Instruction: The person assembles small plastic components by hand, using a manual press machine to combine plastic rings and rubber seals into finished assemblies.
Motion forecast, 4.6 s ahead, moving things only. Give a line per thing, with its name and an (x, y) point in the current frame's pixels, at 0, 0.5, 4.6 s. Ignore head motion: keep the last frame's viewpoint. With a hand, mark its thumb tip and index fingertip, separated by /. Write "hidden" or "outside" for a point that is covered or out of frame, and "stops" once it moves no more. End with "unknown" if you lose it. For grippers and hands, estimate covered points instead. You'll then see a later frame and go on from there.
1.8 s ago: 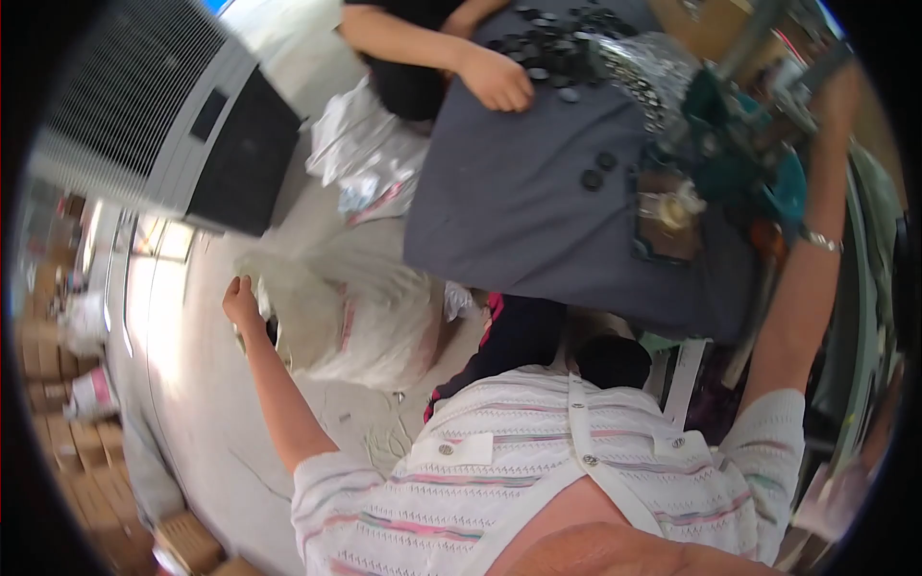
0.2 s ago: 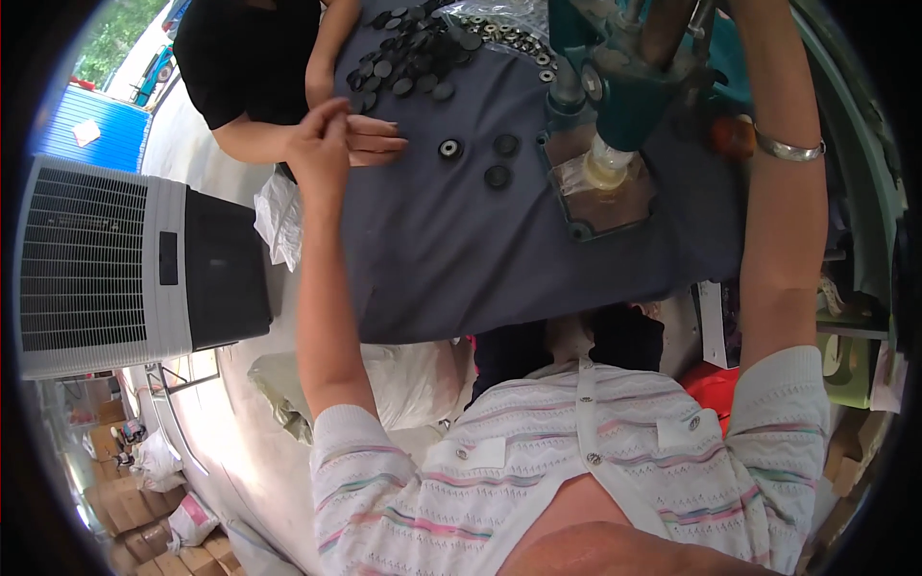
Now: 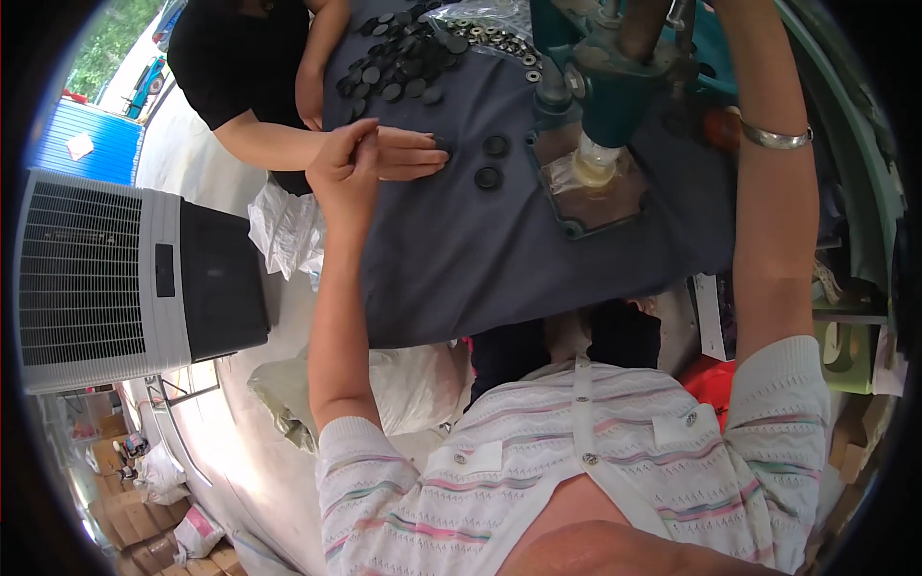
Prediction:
black plastic ring with metal insert: (444, 150) (444, 150) (588, 167)
left hand: (367, 133)/(372, 121) (411, 105)/(417, 93) (590, 176)/(559, 102)

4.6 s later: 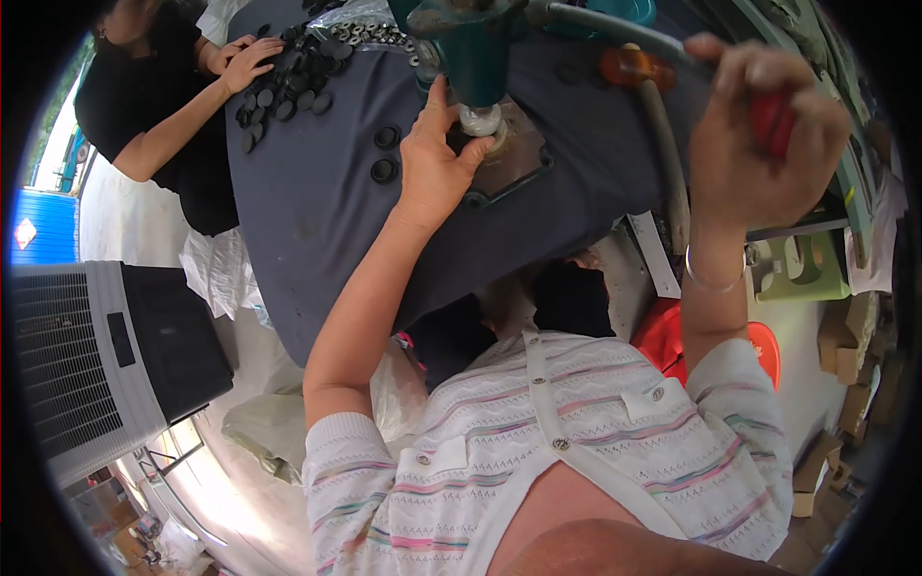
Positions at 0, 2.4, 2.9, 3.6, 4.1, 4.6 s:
black plastic ring: hidden (261, 146) (286, 151) (294, 156) (301, 161) (301, 161)
left hand: (481, 148)/(432, 84) (263, 146)/(257, 140) (278, 149)/(274, 149) (311, 149)/(302, 138) (497, 176)/(450, 110) (422, 112)/(421, 95)

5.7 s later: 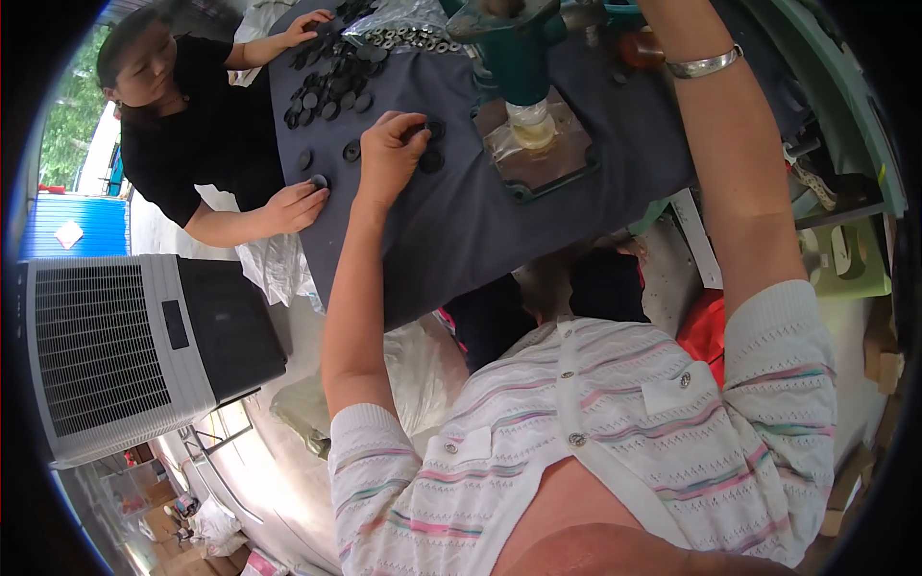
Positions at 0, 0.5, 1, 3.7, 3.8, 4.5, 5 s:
left hand: (425, 132)/(423, 119) (433, 132)/(432, 120) (436, 132)/(435, 120) (447, 181)/(431, 151) (450, 184)/(433, 153) (431, 46)/(431, 44) (425, 71)/(417, 65)

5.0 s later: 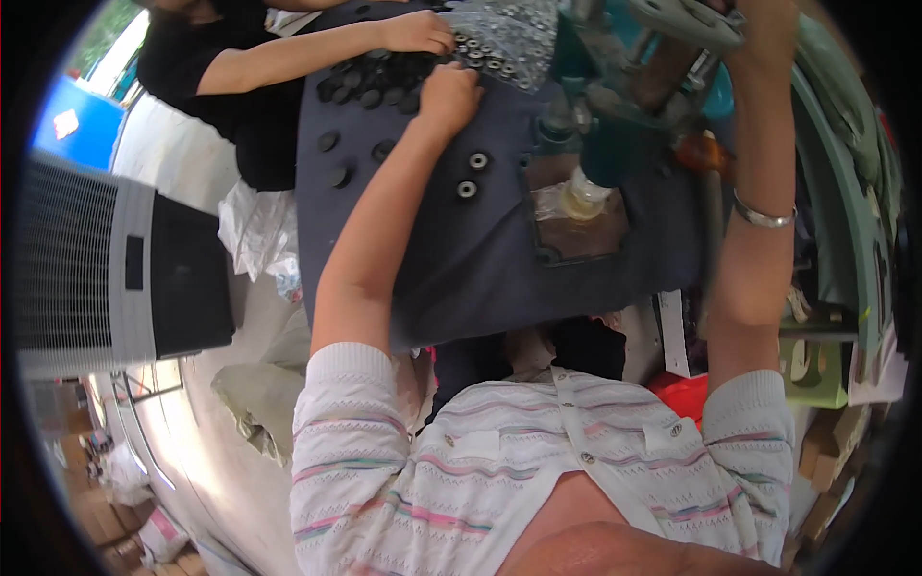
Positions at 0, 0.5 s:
left hand: (480, 91)/(475, 83) (416, 178)/(412, 169)

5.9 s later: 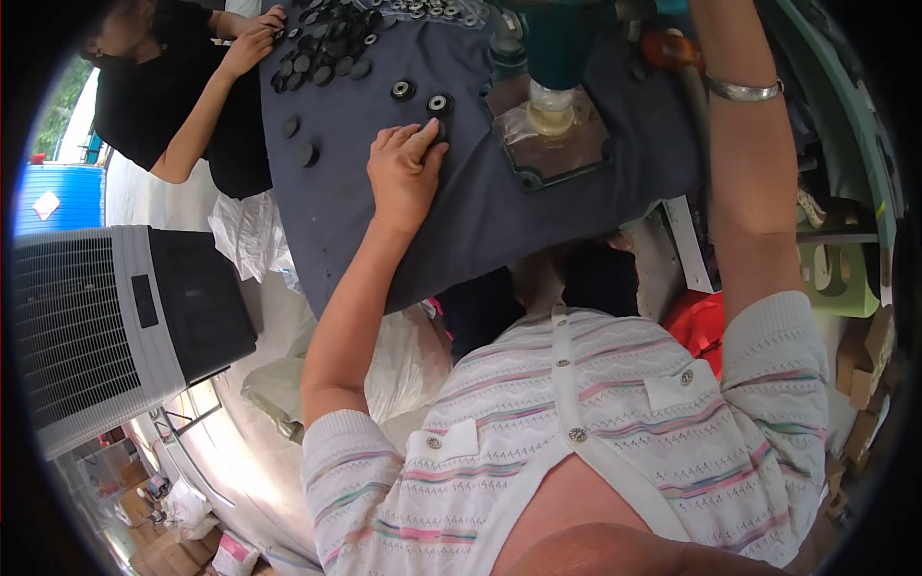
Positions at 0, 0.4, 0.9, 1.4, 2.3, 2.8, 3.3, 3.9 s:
black plastic ring: (435, 132) (504, 117) (528, 120) (534, 121) (526, 110) hidden hidden hidden
left hand: (441, 146)/(435, 122) (507, 133)/(491, 86) (547, 129)/(512, 62) (546, 128)/(508, 56) (539, 122)/(506, 62) (262, 401)/(260, 399) (283, 184)/(276, 167) (337, 52)/(329, 43)

